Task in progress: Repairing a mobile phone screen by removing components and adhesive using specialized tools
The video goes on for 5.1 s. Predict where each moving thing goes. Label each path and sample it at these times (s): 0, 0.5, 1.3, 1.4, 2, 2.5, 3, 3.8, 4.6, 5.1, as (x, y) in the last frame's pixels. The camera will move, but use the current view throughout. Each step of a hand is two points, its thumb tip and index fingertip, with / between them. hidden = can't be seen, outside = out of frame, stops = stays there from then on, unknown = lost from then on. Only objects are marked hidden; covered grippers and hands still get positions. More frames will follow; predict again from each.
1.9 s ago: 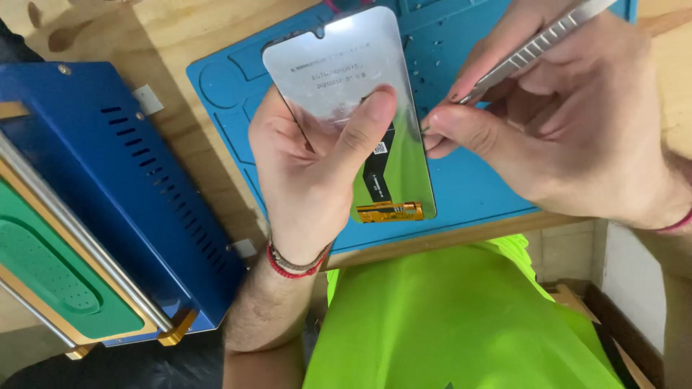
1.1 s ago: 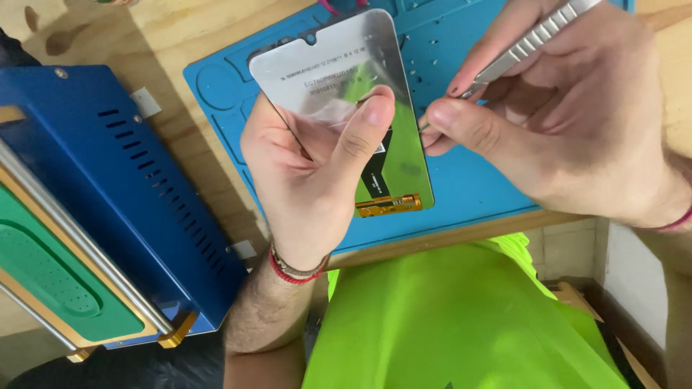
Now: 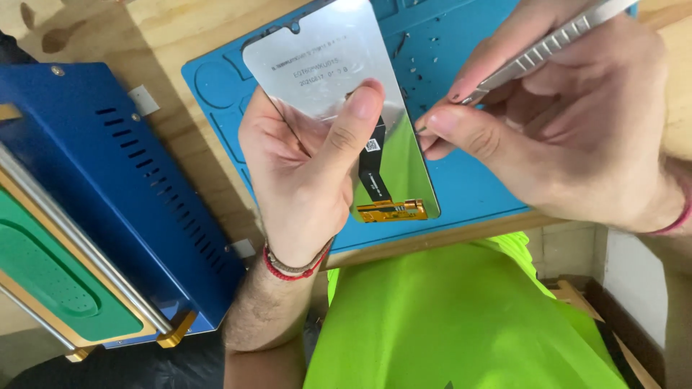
phone display panel with orange flex cable: (348, 108) (347, 108) (371, 121) (370, 122) (369, 123) (360, 130) (357, 123) (353, 117) (350, 114) (345, 111)
metal scalpel: (535, 55) (531, 60) (531, 53) (535, 53) (535, 50) (522, 32) (535, 63) (531, 58) stops
left hand: (369, 99)/(337, 61) (364, 97)/(331, 56) (388, 100)/(375, 60) (387, 99)/(372, 63) (390, 101)/(377, 69) (377, 112)/(362, 65) (375, 106)/(355, 66) (378, 99)/(352, 71) (380, 104)/(350, 78) (374, 101)/(340, 71)
right hand: (427, 126)/(456, 95) (421, 133)/(455, 99) (425, 95)/(459, 97) (427, 105)/(463, 103) (425, 123)/(462, 97) (425, 94)/(450, 80) (434, 136)/(467, 89) (425, 123)/(459, 95) (427, 107)/(460, 107) (423, 116)/(451, 107)

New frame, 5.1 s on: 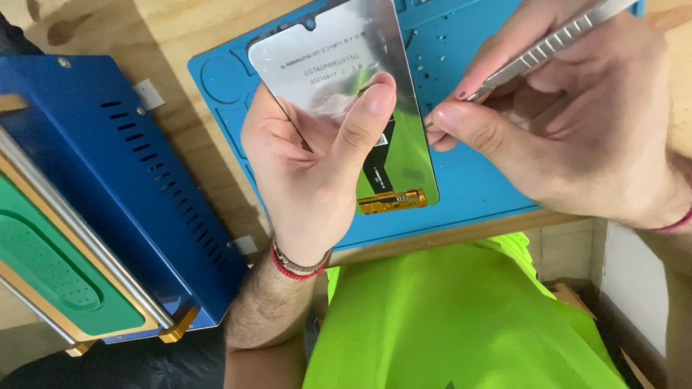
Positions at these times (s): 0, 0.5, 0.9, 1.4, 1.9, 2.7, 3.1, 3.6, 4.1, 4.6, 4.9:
phone display panel with orange flex cable: (353, 106) (356, 105) (386, 124) (371, 133) (274, 193) (315, 201) (336, 147) (343, 166) (356, 99) (372, 101) (369, 110)
metal scalpel: (538, 54) (519, 53) (534, 28) (577, 7) (558, 14) (516, 67) (460, 144) (481, 102) (539, 19) outside outside
left hand: (382, 97)/(348, 66) (379, 86)/(350, 67) (405, 93)/(398, 59) (367, 93)/(342, 119) (250, 103)/(354, 163) (275, 102)/(375, 148) (287, 105)/(304, 127) (305, 167)/(314, 153) (295, 62)/(308, 2) (392, 89)/(368, 47) (384, 98)/(369, 50)
right hand: (430, 112)/(458, 104) (430, 128)/(454, 107) (439, 86)/(467, 81) (504, 46)/(482, 51) (507, 53)/(467, 84) (435, 132)/(431, 114) (416, 182)/(409, 155) (424, 164)/(425, 158) outside (482, 9)/outside outside

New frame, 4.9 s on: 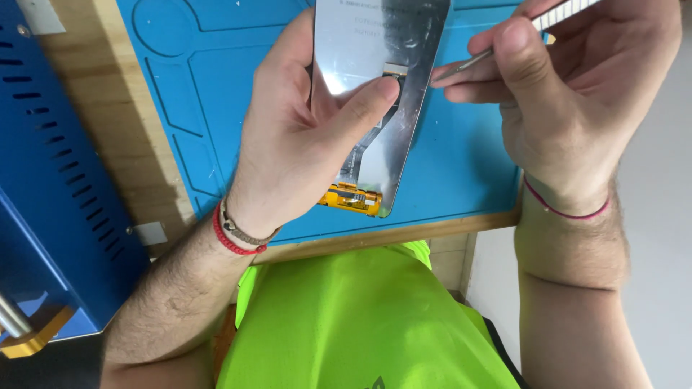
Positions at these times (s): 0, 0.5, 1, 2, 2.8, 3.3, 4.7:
phone display panel with orange flex cable: (372, 93) (375, 100) (373, 94) (372, 98) (360, 93) (359, 94) (349, 93)
metal scalpel: (546, 21) (547, 21) (525, 33) (489, 59) (498, 61) (485, 74) (494, 94)
left hand: (392, 84)/(384, 35) (397, 83)/(388, 40) (399, 76)/(380, 45) (398, 81)/(380, 43) (383, 74)/(358, 61) (382, 71)/(358, 65) (370, 58)/(356, 63)
right hand: (501, 17)/(520, 21) (502, 17)/(525, 16) (467, 37)/(495, 48) (430, 83)/(458, 77) (444, 77)/(462, 77) (425, 99)/(447, 89) (406, 148)/(437, 129)

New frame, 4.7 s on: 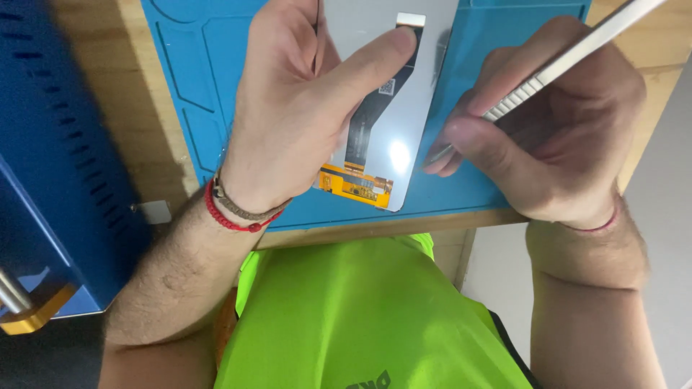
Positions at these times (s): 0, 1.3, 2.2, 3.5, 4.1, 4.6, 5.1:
phone display panel with orange flex cable: (381, 71) (343, 52) outside (409, 126) (403, 132) (398, 129) (407, 133)
metal scalpel: (541, 81) (587, 30) outside outside outside outside (672, 20)
left hand: (408, 33)/(392, 37) outside/(276, 39) (162, 114)/outside (456, 73)/(416, 52) (453, 71)/(413, 56) (448, 65)/(411, 49) (452, 78)/(417, 58)
right hand: (435, 136)/(470, 117) (538, 39)/(539, 34) (581, 20)/outside (561, 45)/(584, 28) (554, 40)/(577, 34) (535, 44)/(559, 36) (500, 64)/(531, 48)

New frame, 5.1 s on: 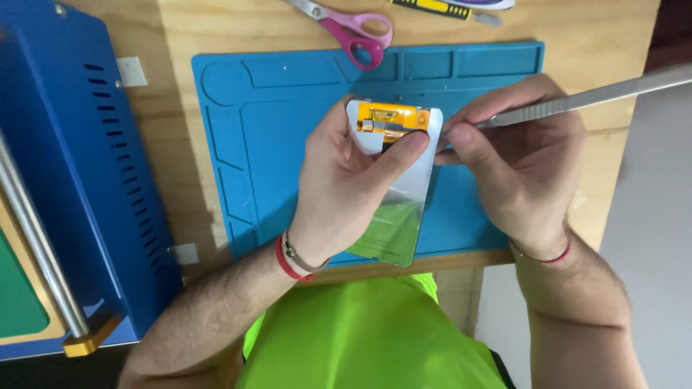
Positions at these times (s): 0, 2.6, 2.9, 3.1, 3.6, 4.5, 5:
phone display panel with orange flex cable: (390, 182) (390, 178) (382, 173) (375, 170) (388, 166) (393, 163) (388, 164)
metal scalpel: (562, 105) hidden hidden outside (594, 48) (565, 86) (553, 88)
left hand: (420, 143)/(395, 128) (420, 118)/(401, 101) (411, 112)/(387, 102) (404, 110)/(381, 99) (415, 117)/(397, 96) (425, 123)/(398, 117) (413, 111)/(395, 101)

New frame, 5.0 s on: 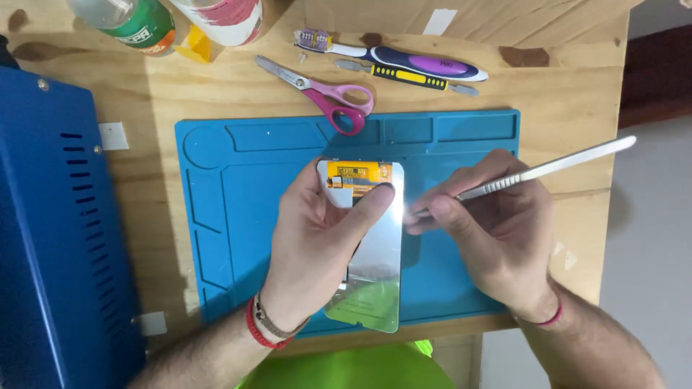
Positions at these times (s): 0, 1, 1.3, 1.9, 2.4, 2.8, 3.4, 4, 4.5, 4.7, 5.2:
phone display panel with orange flex cable: (363, 243) (352, 235) (355, 237) (358, 235) (356, 231) (349, 228) (343, 224) (341, 179) (371, 203) (368, 200) (367, 198)
metal scalpel: (524, 176) (501, 189) (518, 189) (514, 192) (506, 189) (509, 179) (516, 171) (587, 136) (546, 178) (549, 189) (544, 204)
left hand: (388, 190)/(370, 178) (375, 186)/(350, 175) (379, 191)/(355, 178) (380, 192)/(358, 178) (379, 192)/(354, 177) (371, 186)/(347, 168) (353, 177)/(338, 167) (345, 186)/(315, 135) (396, 218)/(365, 150) (393, 210)/(361, 148) (391, 209)/(361, 157)
right hand: (435, 203)/(447, 197) (408, 227)/(423, 217) (420, 215)/(431, 207) (416, 219)/(429, 210) (410, 222)/(426, 210) (434, 205)/(438, 194) (433, 195)/(435, 185) (528, 136)/(537, 135) (461, 215)/(472, 195) (451, 223)/(470, 204) (446, 225)/(471, 208)

